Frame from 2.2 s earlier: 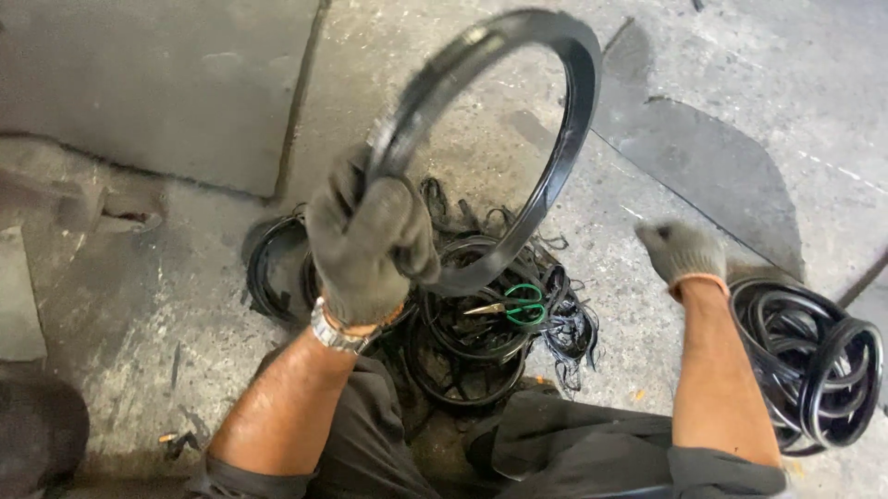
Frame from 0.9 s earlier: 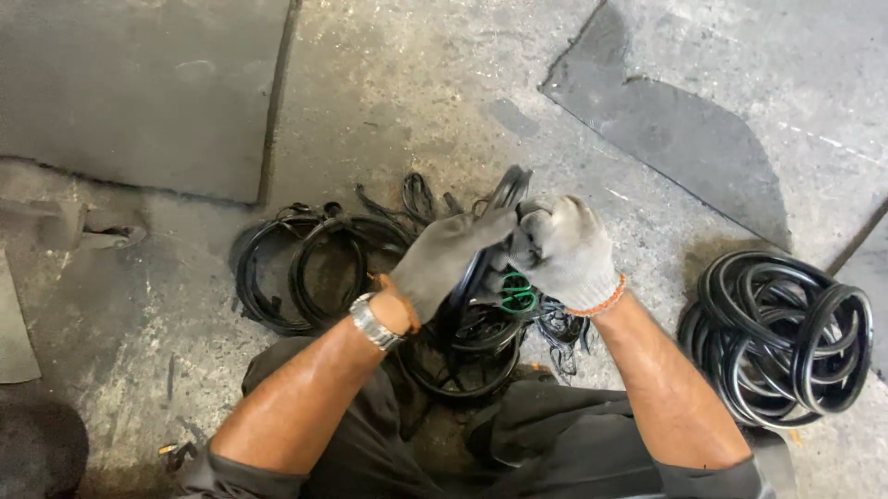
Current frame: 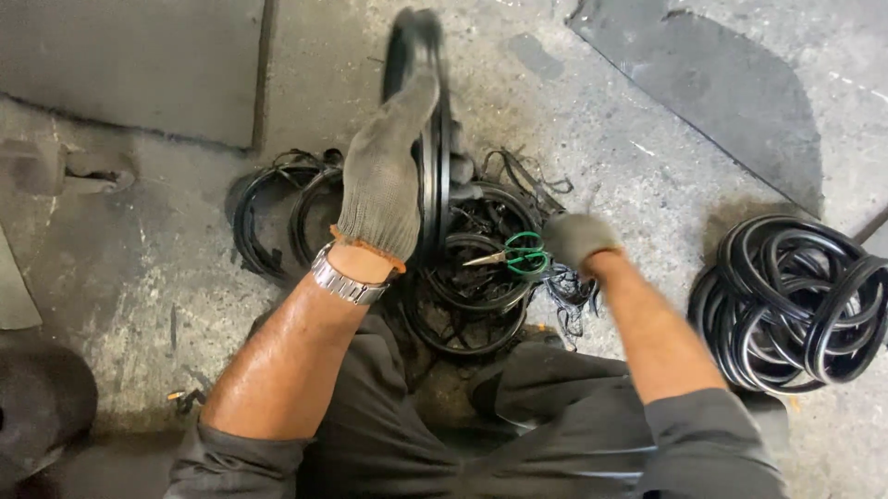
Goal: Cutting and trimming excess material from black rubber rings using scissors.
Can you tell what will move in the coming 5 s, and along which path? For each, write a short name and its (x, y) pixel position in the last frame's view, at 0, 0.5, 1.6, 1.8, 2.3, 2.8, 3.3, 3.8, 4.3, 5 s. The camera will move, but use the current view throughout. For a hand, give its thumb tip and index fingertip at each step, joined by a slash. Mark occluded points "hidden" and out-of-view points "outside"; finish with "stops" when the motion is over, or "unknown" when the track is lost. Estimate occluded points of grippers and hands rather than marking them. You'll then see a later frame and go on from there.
black rubber ring: (419, 139) (410, 141) (431, 161) (429, 159) (407, 149) (435, 127) (456, 123) (397, 129) (489, 157) (493, 179)
green-handled scissors: (508, 255) (488, 241) (446, 220) (438, 208) (402, 151) (405, 184) (441, 152) (378, 102) hidden hidden
thin black rubber trimming strip: hidden hidden hidden hidden hidden (572, 224) (593, 187) (698, 167) hidden hidden
left hand: (429, 88)/(452, 113) (397, 79)/(427, 91) (417, 127)/(423, 106) (415, 134)/(415, 99) (392, 97)/(406, 85) (503, 117)/(475, 150) (478, 104)/(483, 111) (425, 81)/(429, 87) (535, 165)/(531, 158) (538, 173)/(542, 178)
right hand: (560, 234)/(564, 245) (497, 251)/(502, 258) (492, 236)/(497, 239) (490, 229)/(494, 234) (495, 182)/(500, 175) (504, 173)/(513, 154) (593, 198)/(569, 171) (689, 160)/(704, 145) (537, 210)/(554, 175) (604, 189)/(621, 167)

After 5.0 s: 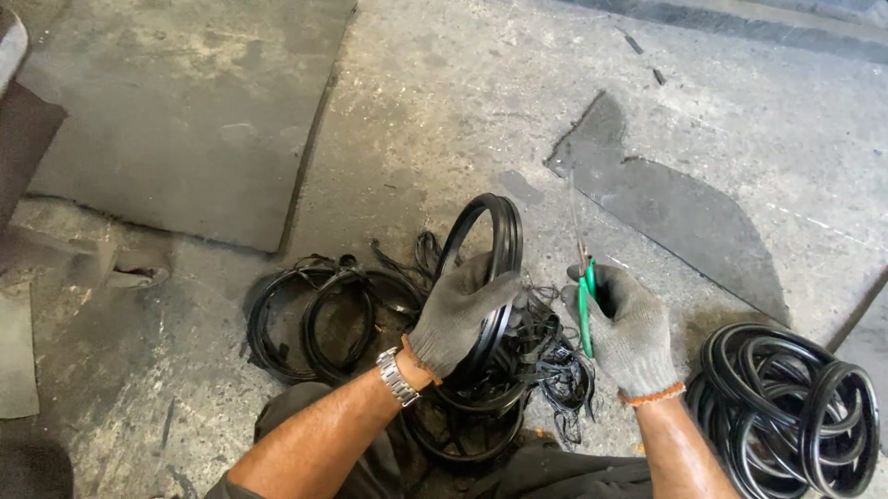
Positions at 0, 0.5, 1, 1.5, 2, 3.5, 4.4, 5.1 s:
black rubber ring: (483, 284) (511, 304) (491, 314) (449, 298) (405, 242) (373, 264) (389, 270) (375, 269)
green-handled scissors: (584, 274) (565, 292) (545, 266) (526, 269) (537, 294) (475, 344) (485, 345) (478, 341)
left hand: (515, 280)/(519, 284) (499, 291)/(514, 270) (455, 243)/(448, 224) (431, 241)/(462, 246) (386, 216)/(417, 213) (329, 224)/(361, 223) (353, 233)/(384, 228) (335, 228)/(364, 224)
right hand: (568, 294)/(581, 277) (551, 320)/(562, 288) (517, 306)/(522, 287) (503, 308)/(509, 288) (536, 341)/(555, 309) (475, 377)/(505, 349) (485, 373)/(511, 340) (474, 370)/(505, 345)

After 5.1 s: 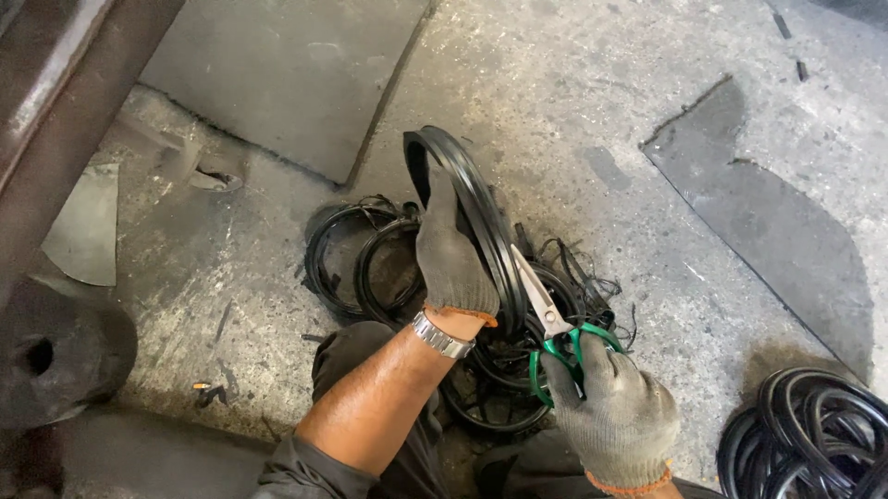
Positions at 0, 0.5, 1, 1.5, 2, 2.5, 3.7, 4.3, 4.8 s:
left hand: (441, 175)/(470, 178) (445, 178)/(469, 173) (446, 184)/(469, 185) (451, 189)/(475, 186) (451, 194)/(476, 192) (466, 208)/(484, 194) (428, 173)/(466, 174) (431, 175)/(465, 177) (435, 183)/(464, 184)
right hand: (545, 357)/(586, 340) (558, 366)/(592, 350) (544, 358)/(586, 342) (548, 362)/(586, 348) (541, 363)/(587, 341) (542, 362)/(586, 355) (537, 372)/(581, 351) (541, 376)/(585, 353) (539, 369)/(580, 352)

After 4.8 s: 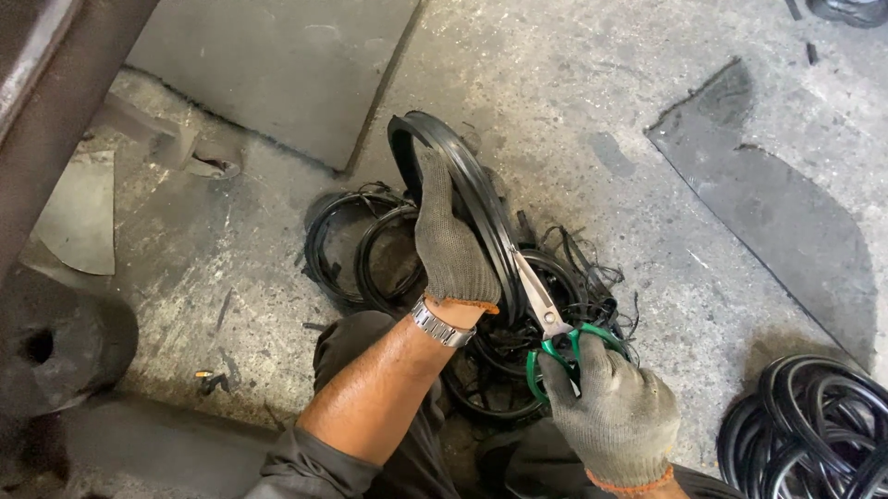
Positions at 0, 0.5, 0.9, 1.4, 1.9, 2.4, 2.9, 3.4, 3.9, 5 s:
black rubber ring: (462, 219) (470, 217) (493, 223) (464, 217) (474, 217) (505, 227) (547, 247) (522, 232) (494, 214) (498, 211)
green-handled scissors: (554, 327) (562, 324) (586, 325) (556, 328) (565, 322) (588, 324) (646, 316) (626, 311) (566, 321) (578, 318)
left hand: (437, 168)/(467, 169) (462, 179)/(496, 178) (468, 177)/(498, 172) (451, 175)/(479, 176) (472, 196)/(487, 178) (525, 219)/(541, 202) (531, 248)/(544, 243) (509, 182)/(541, 184) (475, 168)/(501, 163) (502, 195)/(522, 176)
right hand: (544, 358)/(586, 341) (549, 357)/(596, 344) (575, 363)/(612, 339) (542, 360)/(588, 338) (550, 355)/(596, 343) (570, 357)/(616, 349) (636, 349)/(671, 331) (616, 342)/(657, 323) (555, 361)/(598, 334) (561, 355)/(608, 341)

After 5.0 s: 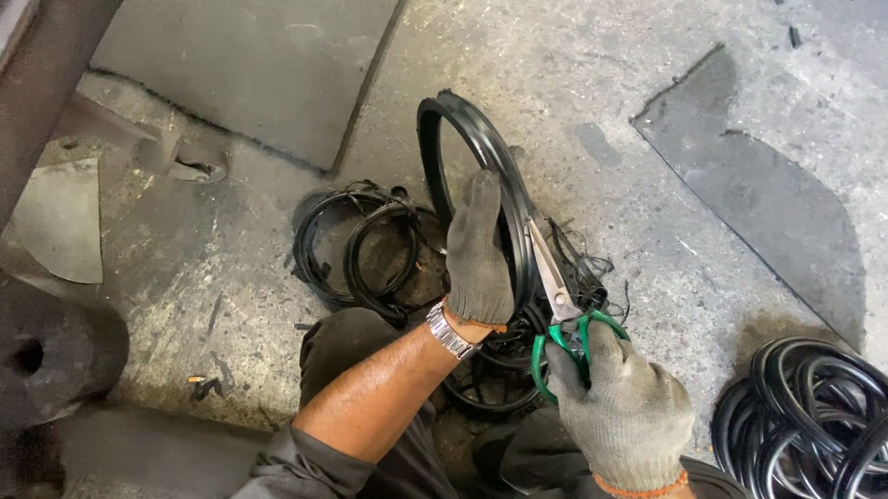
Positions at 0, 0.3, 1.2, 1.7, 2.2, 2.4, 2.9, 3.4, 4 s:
black rubber ring: (480, 205) (507, 211) (526, 248) (516, 221) (468, 211) (452, 207) (470, 213) (464, 213) (473, 216)
green-handled scissors: (563, 310) (586, 310) (643, 291) (586, 304) (547, 317) (540, 314) (548, 312) (547, 315) (556, 311)
left hand: (483, 189)/(504, 170) (530, 214)/(543, 195) (525, 217)/(539, 213) (488, 176)/(510, 161) (432, 149)/(470, 151) (423, 153)/(454, 158) (446, 172)/(476, 160) (438, 167)/(468, 168) (470, 197)/(473, 168)
right hand: (548, 348)/(595, 332) (570, 348)/(617, 335) (636, 322)/(668, 307) (579, 343)/(604, 319) (541, 362)/(578, 328) (533, 358)/(569, 332) (539, 348)/(578, 344) (536, 352)/(579, 330) (539, 344)/(585, 324)

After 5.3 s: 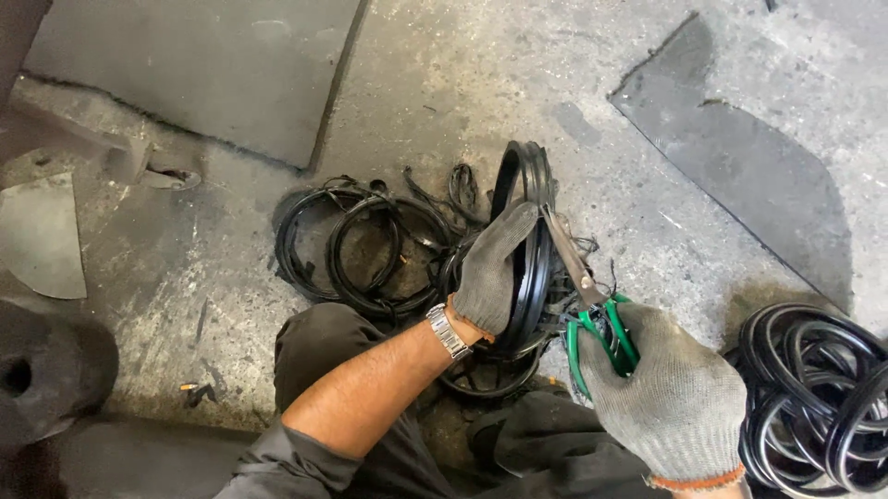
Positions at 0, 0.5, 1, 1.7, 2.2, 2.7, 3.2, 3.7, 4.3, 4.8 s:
black rubber ring: (524, 249) (495, 197) (458, 195) (428, 195) (432, 195) (456, 199) (473, 206) (529, 242) (482, 202) (427, 187)
green-handled scissors: (590, 295) (560, 292) (608, 273) (520, 295) (527, 291) (544, 292) (561, 296) (623, 272) (573, 285) (518, 297)
left hand: (524, 215)/(541, 205) (472, 169)/(504, 165) (440, 156)/(459, 135) (412, 161)/(440, 156) (423, 159)/(450, 148) (473, 180)/(492, 167) (511, 195)/(525, 194) (538, 218)/(558, 216) (462, 156)/(507, 161) (399, 144)/(439, 145)
right hand: (582, 333)/(617, 325) (546, 330)/(582, 314) (603, 313)/(618, 297) (513, 334)/(549, 306) (512, 325)/(556, 302) (527, 329)/(573, 311) (548, 330)/(588, 318) (617, 302)/(647, 290) (568, 323)/(598, 296) (511, 337)/(549, 304)

